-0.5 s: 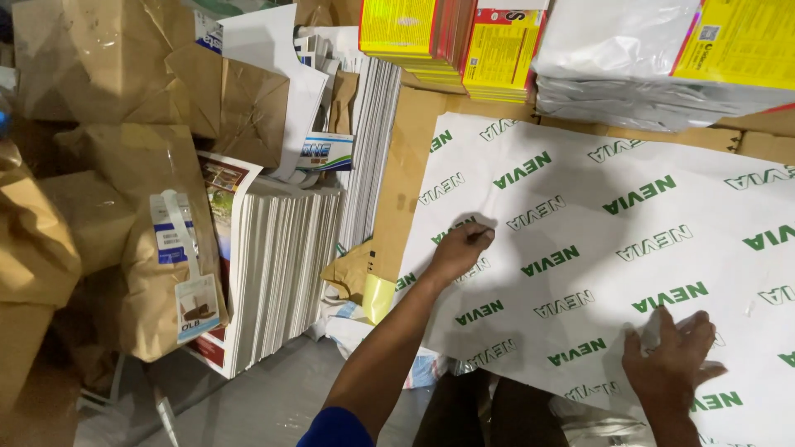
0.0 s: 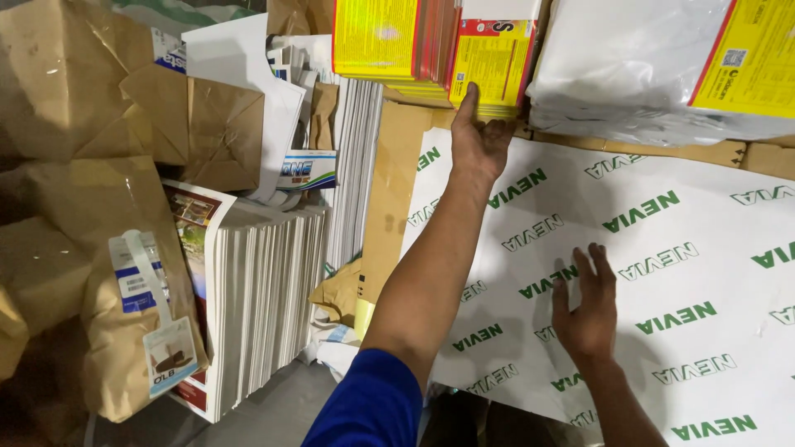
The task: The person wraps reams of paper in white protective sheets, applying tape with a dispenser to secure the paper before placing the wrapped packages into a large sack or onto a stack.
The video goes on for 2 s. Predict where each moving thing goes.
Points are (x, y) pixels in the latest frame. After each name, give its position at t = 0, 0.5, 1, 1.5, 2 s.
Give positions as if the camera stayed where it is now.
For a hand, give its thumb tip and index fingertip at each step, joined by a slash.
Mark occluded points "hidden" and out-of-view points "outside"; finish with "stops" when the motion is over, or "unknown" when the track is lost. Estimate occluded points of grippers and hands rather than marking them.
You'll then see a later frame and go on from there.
banded bundle of yellow and red labels: (494, 43) (501, 27) (495, 30) (496, 30) (485, 65)
left hand: (472, 86)/(494, 89) (496, 58)/(498, 56) (495, 62)/(494, 62) (499, 57)/(503, 57) (476, 117)/(479, 113)

